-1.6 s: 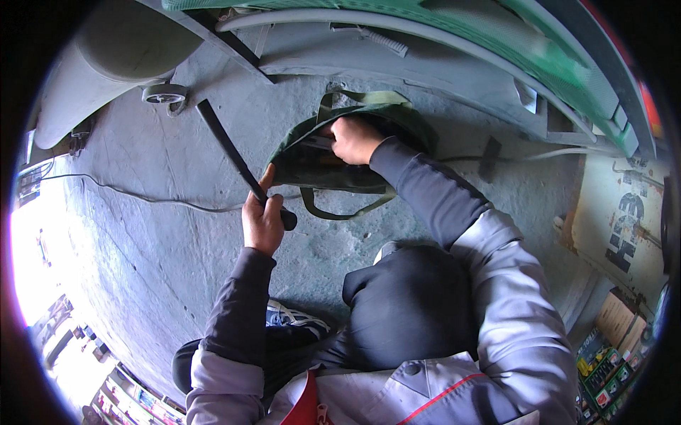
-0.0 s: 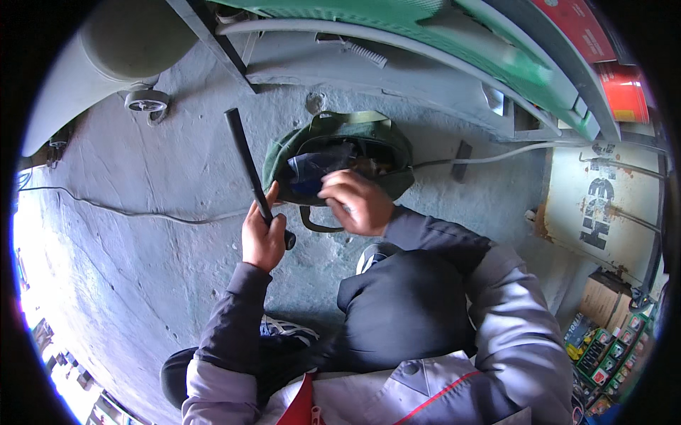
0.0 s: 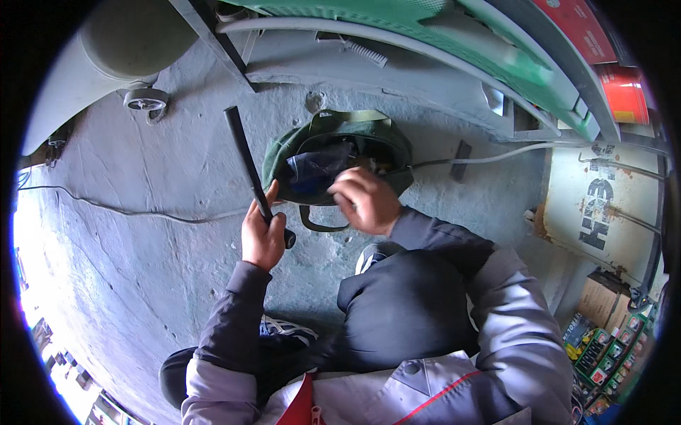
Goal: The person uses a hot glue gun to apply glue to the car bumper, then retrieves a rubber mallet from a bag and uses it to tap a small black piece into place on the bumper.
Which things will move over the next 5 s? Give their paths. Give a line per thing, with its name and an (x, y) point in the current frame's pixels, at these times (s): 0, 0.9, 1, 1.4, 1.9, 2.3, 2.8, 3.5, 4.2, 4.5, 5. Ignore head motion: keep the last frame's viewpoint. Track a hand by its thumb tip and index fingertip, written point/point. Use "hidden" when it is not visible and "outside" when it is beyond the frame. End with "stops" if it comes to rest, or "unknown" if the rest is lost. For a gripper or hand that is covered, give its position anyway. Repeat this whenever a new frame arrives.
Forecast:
black rubber mallet: (253, 176) (272, 169) (272, 169) (272, 168) (269, 167) (261, 168) (263, 172) stops
left hand: (277, 219)/(275, 187) (291, 216)/(291, 181) (290, 215)/(291, 180) (292, 214)/(292, 180) (289, 213)/(290, 183) (284, 210)/(285, 181) (285, 213)/(286, 184) stops
right hand: (338, 199)/(335, 187) (397, 213)/(408, 207) (392, 209)/(405, 203) (371, 162)/(372, 159) (381, 157)/(380, 148) (382, 141)/(384, 137) (376, 185)/(367, 170) (374, 185)/(360, 171) (377, 186)/(368, 176) (381, 174)/(375, 169) (370, 164)/(376, 196)

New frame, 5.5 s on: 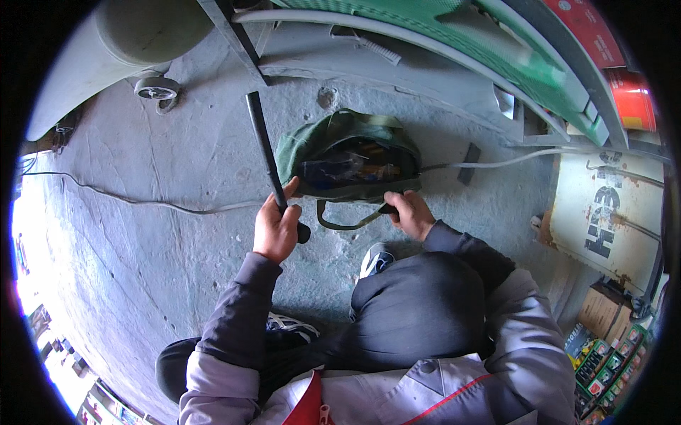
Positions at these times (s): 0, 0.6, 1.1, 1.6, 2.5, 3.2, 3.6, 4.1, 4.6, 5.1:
black rubber mallet: (271, 168) (271, 168) (270, 172) (274, 170) (275, 170) (281, 177) (285, 178) (287, 173) stops
clear pouch of blue tabs: (331, 169) (331, 169) (327, 171) (354, 169) (421, 221) (411, 227) stops
small clear pouch of dark parts: hidden hidden hidden hidden (373, 180) (376, 191) (377, 197) (373, 178) hidden hidden
right hand: (387, 199)/(393, 216) (384, 181)/(387, 197) (342, 167)/(349, 155) (370, 189)/(375, 169) (435, 234)/(437, 216) (372, 201)/(372, 189) (375, 222)/(375, 213) (405, 179)/(410, 168) (372, 197)/(369, 182) (349, 207)/(329, 187)

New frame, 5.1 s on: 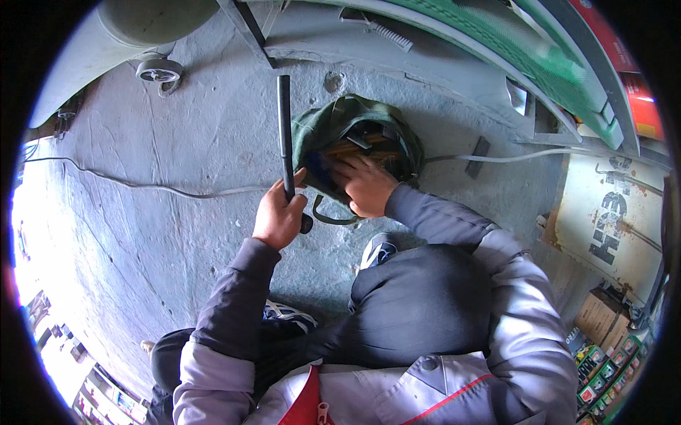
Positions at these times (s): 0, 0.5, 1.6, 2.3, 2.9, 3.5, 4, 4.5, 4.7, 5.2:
black rubber mallet: (286, 155) (266, 137) (277, 128) (276, 131) (277, 139) (246, 138) (233, 138) (230, 141) (222, 141) (219, 149)
green canvas tool bag: (356, 149) (350, 144) (352, 141) (352, 139) (353, 153) (347, 145) (342, 142) (346, 144) stops
blue cloth: (318, 168) (318, 168) (318, 168) (318, 168) (318, 168) (316, 138) (355, 132) (381, 143) stops
left hand: (299, 198)/(300, 173) (289, 177)/(287, 151) (291, 172)/(292, 140) (290, 176)/(292, 143) (284, 185)/(289, 155) (264, 175)/(275, 158) (252, 175)/(270, 153) (251, 179)/(265, 154) (248, 179)/(262, 150) (250, 186)/(264, 159)
right hand: (353, 196)/(333, 173) (366, 136)/(364, 128) (403, 151)/(409, 139) (377, 109)/(385, 101) (392, 203)/(398, 185) (349, 150)/(349, 147) (373, 148)/(388, 132) (307, 143)/(309, 141) (315, 140)/(316, 138) (333, 137)/(334, 137)

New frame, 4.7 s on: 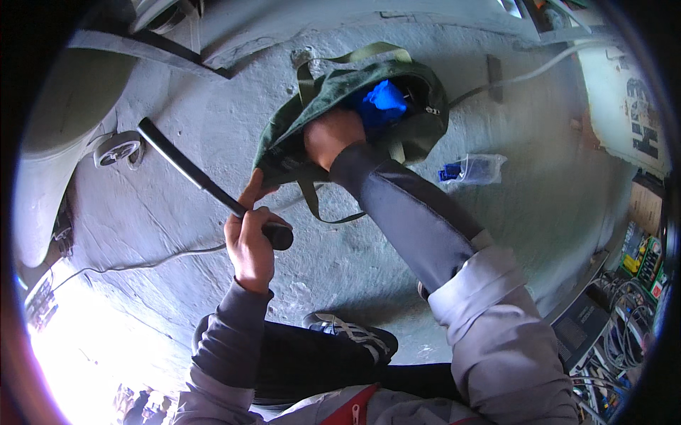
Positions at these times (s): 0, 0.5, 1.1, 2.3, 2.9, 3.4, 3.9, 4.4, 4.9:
black rubber mallet: (209, 187) (207, 199) (244, 184) (242, 182) (247, 176) (258, 174) (255, 177) (251, 172) (256, 161)
green canvas tool bag: (352, 122) (353, 123) (349, 131) (358, 123) (351, 125) (355, 129) (340, 132) (346, 129) (341, 127)
clear pouch of blue tabs: (472, 169) (472, 169) (472, 169) (472, 169) (472, 169) (472, 169) (472, 169) (463, 171) (375, 134)
small black punch rod: hidden hidden hidden hidden hidden hidden (411, 128) (473, 171) (405, 130)
left hand: (258, 213)/(258, 173) (263, 223)/(265, 182) (289, 229)/(290, 187) (288, 221)/(291, 180) (290, 219)/(293, 181) (295, 222)/(301, 187) (292, 222)/(297, 190) (291, 219)/(296, 186) (295, 209)/(301, 181)
right hand: (313, 131)/(313, 129) (332, 119)/(333, 119) (367, 151)/(370, 120) (352, 153)/(356, 153) (354, 158)/(356, 152) (352, 148)/(355, 146) (394, 134)/(396, 127) (468, 175)/(473, 154) (397, 148)/(400, 107)

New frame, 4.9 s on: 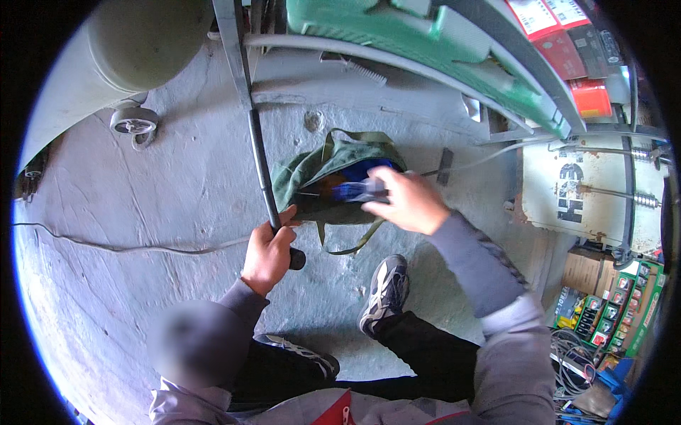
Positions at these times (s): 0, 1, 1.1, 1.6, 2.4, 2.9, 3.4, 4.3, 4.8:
black rubber mallet: (266, 187) outside hidden hidden hidden hidden hidden hidden hidden
green canvas tool bag: (336, 182) (286, 221) (286, 221) (286, 221) hidden hidden hidden hidden hidden

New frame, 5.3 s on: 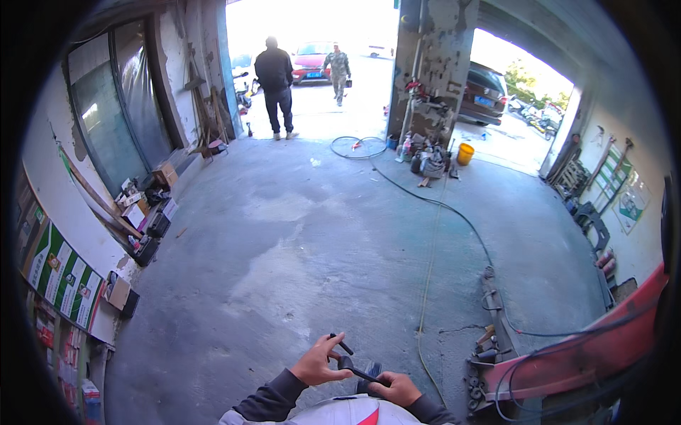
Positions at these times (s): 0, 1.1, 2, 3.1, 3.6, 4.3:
black rubber mallet: (367, 377) (342, 158) (325, 128) (318, 112) stops
small black punch rod: (342, 343) (341, 157) hidden hidden hidden hidden
black jump starter with red clamps: hidden (344, 81) (344, 81) (308, 103) (309, 83) (313, 84)
left hand: (350, 375)/(340, 335) (339, 150)/(346, 154) (318, 124)/(318, 124) (307, 112)/(311, 113) stops
right hand: (371, 385)/(375, 385) (345, 161)/(346, 168) (346, 130)/(349, 135) (309, 111)/(310, 113) (308, 108)/(310, 110) (319, 106)/(323, 108)

